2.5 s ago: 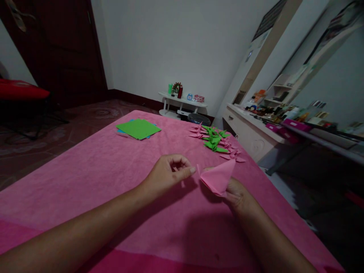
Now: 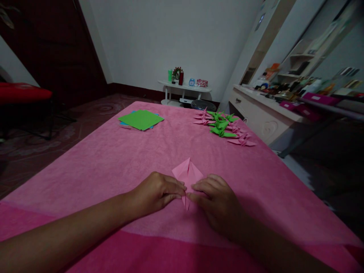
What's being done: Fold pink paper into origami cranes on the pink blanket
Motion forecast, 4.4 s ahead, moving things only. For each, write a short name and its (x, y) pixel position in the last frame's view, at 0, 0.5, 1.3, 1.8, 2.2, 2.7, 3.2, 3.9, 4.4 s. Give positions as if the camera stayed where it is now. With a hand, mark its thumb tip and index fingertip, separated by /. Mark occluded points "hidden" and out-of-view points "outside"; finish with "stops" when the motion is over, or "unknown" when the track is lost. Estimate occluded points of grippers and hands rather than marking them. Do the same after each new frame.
left hand: (181, 198)/(189, 198) (184, 199)/(188, 200) (186, 199)/(189, 201) (186, 198)/(188, 200) (186, 193)/(187, 196) (184, 190)/(191, 192) (187, 191)/(186, 194) (188, 195)/(190, 195) (187, 196)/(190, 195)
right hand: (198, 199)/(190, 199) (198, 206)/(190, 209) (198, 215)/(190, 218) (195, 216)/(191, 218) (195, 215)/(188, 216) (201, 216)/(190, 220) (196, 206)/(184, 207) (196, 207)/(182, 206) (196, 206)/(185, 210)

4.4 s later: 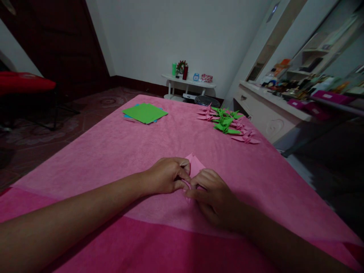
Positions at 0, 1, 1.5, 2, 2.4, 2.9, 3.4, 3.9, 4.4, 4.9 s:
partly folded pink paper: (193, 171) (194, 165) (192, 155) (193, 154) (193, 152) (191, 154) (189, 154) (190, 148) (187, 155) (187, 158)
left hand: (191, 189)/(193, 188) (192, 177)/(194, 173) (191, 166)/(195, 161) (191, 166)/(193, 163) (191, 166)/(194, 163) (191, 156)/(184, 144) (189, 158)/(185, 136) (194, 137)/(193, 141) (193, 141)/(192, 143) (193, 143)/(193, 147)
right hand: (199, 199)/(189, 201) (193, 152)/(196, 156) (199, 155)/(193, 155) (204, 177)/(194, 180) (195, 178)/(188, 179) (194, 185)/(196, 191) (194, 142)/(196, 142) (197, 136)/(199, 142) (193, 141)/(198, 145) (195, 139)/(195, 143)

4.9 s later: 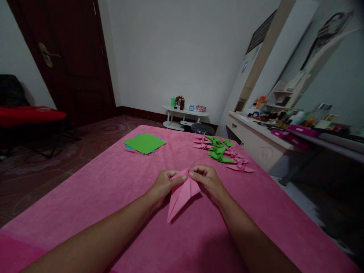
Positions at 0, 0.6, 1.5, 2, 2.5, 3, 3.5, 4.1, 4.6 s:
partly folded pink paper: (183, 193) (182, 194) (181, 194) (182, 193) (182, 195) (182, 196) (181, 197) (183, 197) (189, 200)
left hand: (188, 177)/(188, 181) (189, 183)/(185, 171) (188, 178)/(184, 177) (188, 176)/(185, 177) (189, 177)/(187, 181) (183, 176)/(186, 177) (185, 176)/(186, 180) (188, 176)/(189, 181) (195, 185)/(194, 190)
right hand: (190, 173)/(190, 176) (192, 179)/(192, 174) (187, 177)/(189, 181) (189, 174)/(188, 176) (190, 175)/(188, 178) (191, 175)/(189, 179) (190, 175)/(187, 177) (193, 173)/(189, 172) (194, 183)/(195, 185)

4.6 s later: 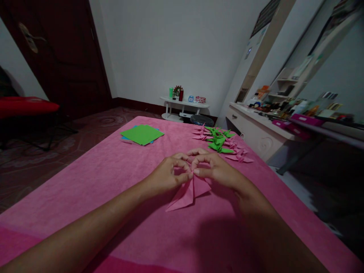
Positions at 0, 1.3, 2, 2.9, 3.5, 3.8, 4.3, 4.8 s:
partly folded pink paper: (188, 190) (187, 186) (187, 186) (178, 182) (180, 184) (182, 185) (184, 183) (183, 186)
left hand: (194, 175)/(193, 180) (191, 166)/(190, 169) (192, 168)/(191, 161) (181, 159)/(181, 157) (184, 159)/(181, 160) (183, 159)/(181, 155) (183, 159)/(183, 160) (184, 160)/(183, 163)
right hand: (193, 172)/(194, 174) (190, 164)/(191, 166) (190, 163)/(193, 167) (187, 159)/(191, 163) (184, 164)/(186, 166) (184, 164)/(187, 166) (185, 160)/(185, 165) (184, 163)/(185, 164)

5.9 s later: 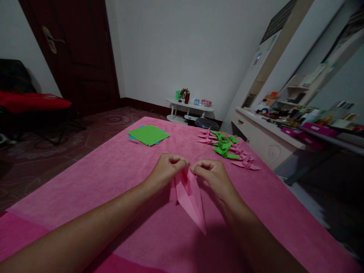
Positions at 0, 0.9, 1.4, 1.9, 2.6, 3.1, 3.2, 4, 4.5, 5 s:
partly folded pink paper: (188, 193) (190, 195) (188, 191) (189, 178) (187, 181) (187, 184) (187, 184) (189, 170) (187, 182) (184, 184)
left hand: (190, 164)/(188, 172) (188, 165)/(190, 171) (184, 156)/(188, 165) (191, 161)/(191, 167) (192, 163)/(195, 166) (193, 164)/(196, 166) (195, 166)/(196, 168) (186, 158)/(180, 163) (182, 179)/(176, 185) (176, 183)/(180, 172)
right hand: (193, 167)/(193, 173) (193, 168)/(194, 174) (192, 166)/(194, 172) (201, 158)/(199, 162) (196, 161)/(196, 163) (192, 163)/(196, 161) (192, 164)/(196, 161) (192, 165)/(198, 169) (193, 176)/(193, 175) (192, 178)/(191, 178)

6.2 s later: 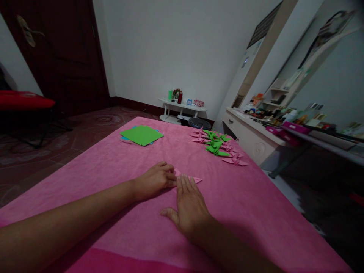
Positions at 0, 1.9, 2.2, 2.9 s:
left hand: (175, 189)/(177, 187) (174, 186)/(168, 184) (223, 208)/(211, 179) (184, 218)/(181, 179)
right hand: (160, 211)/(178, 179) (185, 209)/(194, 180) (189, 193)/(189, 179) (186, 206)/(193, 180)

